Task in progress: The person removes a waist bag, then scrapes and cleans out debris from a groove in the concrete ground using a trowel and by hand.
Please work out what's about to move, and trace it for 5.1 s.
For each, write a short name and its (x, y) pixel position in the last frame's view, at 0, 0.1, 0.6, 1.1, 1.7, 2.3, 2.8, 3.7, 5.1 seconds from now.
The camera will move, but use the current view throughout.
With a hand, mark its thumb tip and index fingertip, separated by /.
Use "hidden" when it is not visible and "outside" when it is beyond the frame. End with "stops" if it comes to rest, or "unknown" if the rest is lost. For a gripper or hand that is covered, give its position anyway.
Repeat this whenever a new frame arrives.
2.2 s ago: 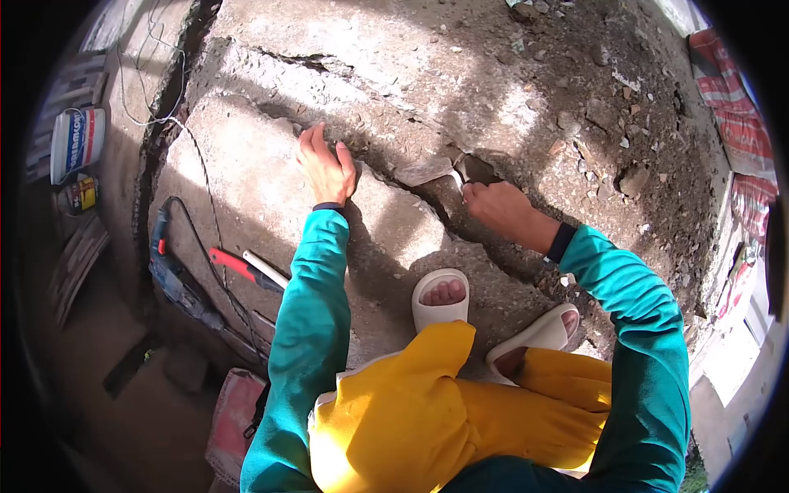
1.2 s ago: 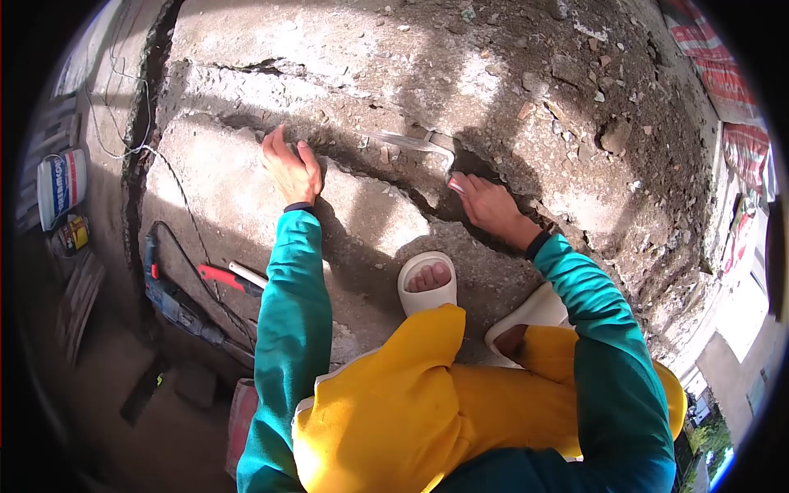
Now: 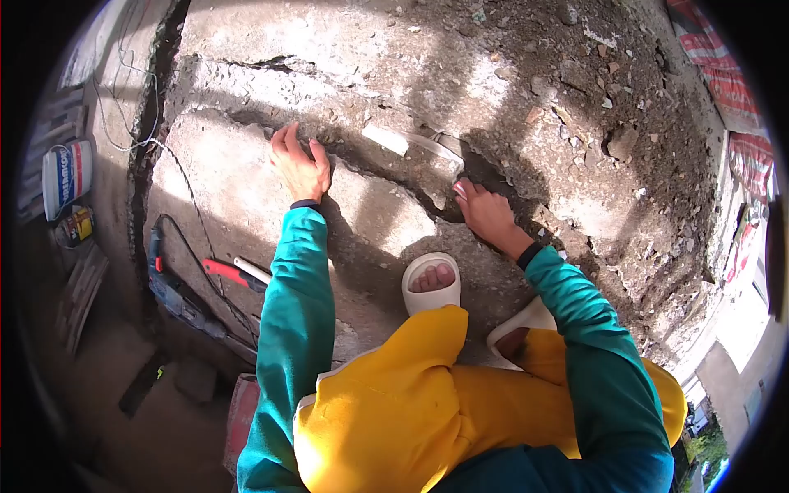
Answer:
metal trowel with pink-white handle: (434, 149) (429, 142) (472, 171) (483, 177) (447, 167) (457, 172) (506, 133) (394, 139) (471, 180)
rectangular white tile shard: (386, 139) (386, 139) (398, 145) (431, 112) (587, 39) stops
left hand: (314, 141)/(298, 123) (318, 140)/(311, 126) (388, 137)/(383, 138) (428, 120)/(416, 110) (312, 135)/(285, 114) (305, 140)/(277, 126) stops
right hand: (461, 199)/(467, 183) (454, 192)/(460, 177) (492, 227)/(497, 212) (509, 229)/(513, 219) (471, 203)/(477, 200) (477, 199)/(483, 209) (559, 177)/(540, 187) (441, 169)/(438, 161) (497, 235)/(501, 218)

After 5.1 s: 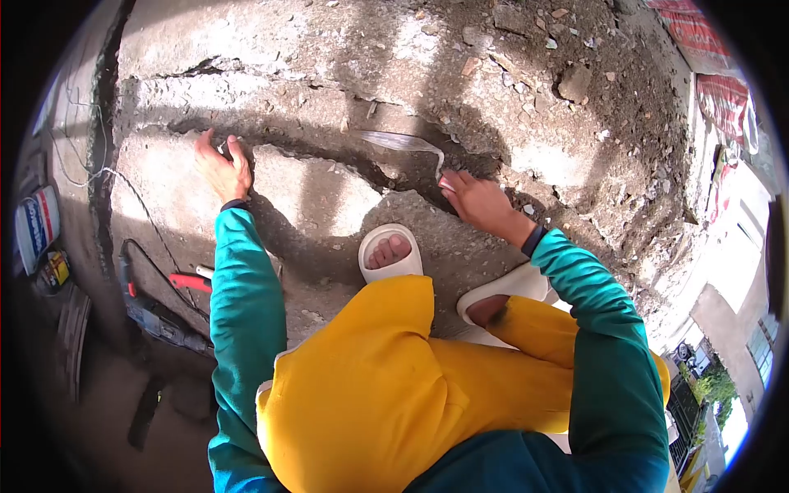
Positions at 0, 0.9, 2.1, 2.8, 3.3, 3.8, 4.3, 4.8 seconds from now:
metal trowel with pink-white handle: (413, 144) (473, 177) (461, 172) (627, 196) (593, 245) (586, 234) (556, 220) (544, 212)
left hand: (233, 136)/(210, 130) (231, 135)/(209, 130) (230, 134)/(207, 131) (234, 132)/(218, 122) (398, 79)/(376, 82) (411, 199)/(376, 213) (313, 308)/(302, 299) (314, 310)/(290, 297)
right hand: (450, 196)/(451, 178) (503, 204)/(508, 192) (489, 186)/(495, 205) (647, 255)/(649, 254) (599, 279)/(603, 271) (598, 265)/(596, 259) (577, 252)/(576, 249) (567, 233)/(567, 232)

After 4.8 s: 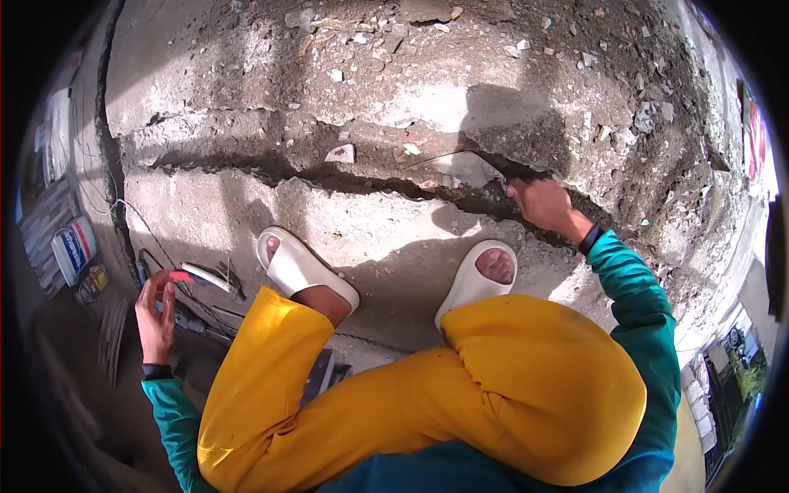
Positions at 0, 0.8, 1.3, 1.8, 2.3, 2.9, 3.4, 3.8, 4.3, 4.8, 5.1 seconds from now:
metal trowel with pink-white handle: (475, 170) (488, 122) (600, 198) (604, 257) (594, 277) (597, 272) (607, 278) (584, 243) (658, 259) (641, 187) (494, 159)
triangular white tile shard: (340, 154) (340, 154) (348, 151) (424, 98) (504, 13) outside stops
left hand: (169, 282)/(167, 275) (235, 244)/(233, 236) (357, 160)/(334, 148) (438, 92)/(431, 81) (523, 44)/outside (475, 98)/(444, 111) (542, 164)/(538, 154) (538, 166)/(534, 158) (541, 171)/(542, 162) (415, 154)/(388, 139) (201, 232)/(197, 212)
right hand: (511, 192)/(519, 192) (565, 146)/(539, 176) (621, 256)/(628, 253) (630, 313)/(627, 292) (605, 325)/(605, 307) (576, 327)/(579, 318) (578, 282)/(575, 279) (572, 199)/(573, 204) (632, 246)/(630, 247) (597, 228)/(600, 224) (529, 216)/(539, 210)

